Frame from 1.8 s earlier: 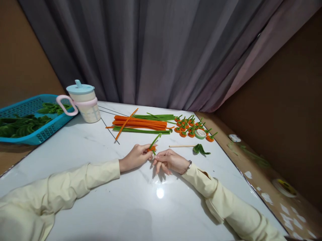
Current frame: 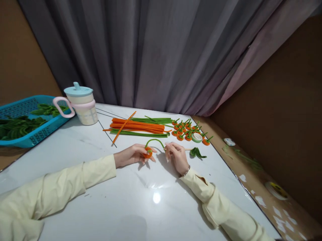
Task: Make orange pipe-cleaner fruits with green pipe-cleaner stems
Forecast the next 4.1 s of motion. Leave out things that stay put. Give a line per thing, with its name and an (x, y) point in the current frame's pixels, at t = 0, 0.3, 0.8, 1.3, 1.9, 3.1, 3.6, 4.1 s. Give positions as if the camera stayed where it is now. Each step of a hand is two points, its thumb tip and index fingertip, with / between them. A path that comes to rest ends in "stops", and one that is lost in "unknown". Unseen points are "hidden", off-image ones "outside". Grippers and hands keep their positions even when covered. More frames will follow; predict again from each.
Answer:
orange pipe-cleaner fruit with long green stem: (148, 153) (150, 164) (149, 165) (152, 161) stops
left hand: (149, 154)/(156, 154) (150, 169)/(151, 171) (152, 164)/(156, 166) (155, 155)/(161, 159) (156, 154)/(161, 156) (155, 158)/(158, 153) (157, 162)/(160, 156) (153, 159)/(159, 154)
right hand: (165, 145)/(162, 153) (157, 163)/(149, 156) (156, 161)/(152, 164) (159, 159)/(154, 160) (160, 157)/(153, 156) (160, 158)/(156, 158) (163, 157)/(154, 156) (158, 160)/(155, 162)

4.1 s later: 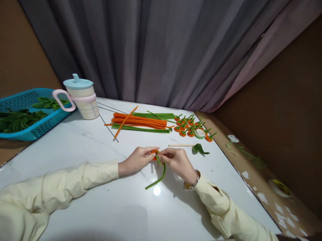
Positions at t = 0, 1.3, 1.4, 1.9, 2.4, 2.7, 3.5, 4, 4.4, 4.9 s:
left hand: (156, 154)/(162, 149) (157, 154)/(164, 153) (158, 153)/(164, 152) (158, 159)/(162, 151) (157, 160)/(161, 155) (159, 155)/(161, 153) (161, 152)/(156, 161) stops
right hand: (161, 155)/(157, 157) (160, 157)/(155, 155) (161, 158)/(156, 156) (162, 156)/(160, 156) (160, 156)/(159, 162) (167, 153)/(159, 148) (162, 159)/(159, 160) (160, 158)/(156, 160) stops

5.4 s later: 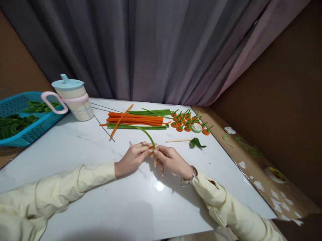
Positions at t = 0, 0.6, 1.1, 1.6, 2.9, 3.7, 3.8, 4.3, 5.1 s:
orange pipe-cleaner fruit with long green stem: (152, 149) (152, 151) (153, 151) (155, 150) (155, 146) (154, 142) (156, 141) stops
left hand: (153, 150)/(153, 158) (155, 150)/(155, 157) (154, 150)/(155, 156) (153, 150)/(158, 148) (156, 148)/(156, 146) (154, 145)/(158, 139) (154, 144)/(159, 137) (155, 143)/(160, 140) (155, 143)/(161, 139)
right hand: (153, 150)/(156, 159) (156, 155)/(156, 156) (156, 150)/(158, 159) (155, 151)/(159, 155) (161, 151)/(153, 148) (158, 140)/(158, 145) (159, 138)/(158, 145) (159, 140)/(159, 145) (159, 142)/(158, 145)

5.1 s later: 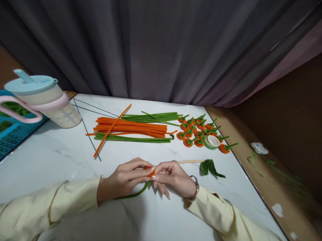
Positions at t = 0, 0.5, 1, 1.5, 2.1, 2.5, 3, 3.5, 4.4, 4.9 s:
orange pipe-cleaner fruit with long green stem: (151, 173) (151, 173) (152, 172) (145, 162) (155, 159) (156, 162) (155, 160) (155, 162) (155, 160) (154, 163)
left hand: (147, 177)/(158, 173) (147, 176)/(157, 172) (147, 175)/(158, 173) (147, 165)/(152, 156) (155, 154)/(156, 152) (156, 160)/(155, 159) (154, 156)/(153, 160) (155, 158)/(153, 161) (153, 155)/(155, 146) (156, 157)/(164, 151)
right hand: (154, 177)/(153, 179) (155, 177)/(154, 178) (156, 175)/(154, 176) (153, 172)/(154, 163) (152, 165)/(150, 149) (153, 166)/(150, 154) (154, 168)/(148, 149) (152, 170)/(150, 148) (154, 165)/(151, 157) (157, 163)/(152, 162)

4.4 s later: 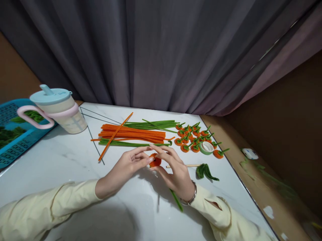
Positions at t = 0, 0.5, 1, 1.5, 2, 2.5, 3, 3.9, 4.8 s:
orange pipe-cleaner fruit with long green stem: (155, 161) (154, 164) (152, 163) (158, 159) (156, 158) (157, 161) (156, 167) (155, 172) (156, 169)
left hand: (153, 157)/(155, 149) (156, 158)/(163, 154) (158, 165)/(163, 160) (157, 156)/(163, 159) (156, 153)/(155, 163) (158, 167)/(161, 157) (156, 173)/(163, 164) (153, 176)/(160, 170) (151, 173)/(162, 164)
right hand: (154, 166)/(152, 158) (157, 164)/(152, 162) (155, 166)/(150, 164) (159, 156)/(159, 159) (172, 162)/(180, 172) (163, 161)/(163, 165) (162, 165)/(162, 167) (173, 166)/(164, 172) (161, 165)/(162, 175)

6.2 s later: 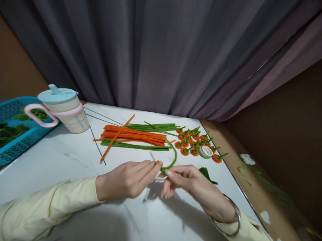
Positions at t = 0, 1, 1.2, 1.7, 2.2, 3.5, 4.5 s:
orange pipe-cleaner fruit with long green stem: (161, 168) (157, 181) (157, 181) (157, 182) (162, 182) (166, 197) (166, 207)
left hand: (153, 177)/(163, 169) (157, 185)/(164, 178) (157, 185)/(165, 177) (157, 186)/(167, 178) (155, 192)/(169, 183) (155, 201)/(174, 198) (153, 206)/(163, 204)
right hand: (165, 172)/(162, 188) (169, 191)/(162, 192) (164, 183)/(161, 193) (166, 183)/(165, 185) (168, 181)/(164, 184) (175, 194)/(180, 218) (163, 211)/(165, 221)

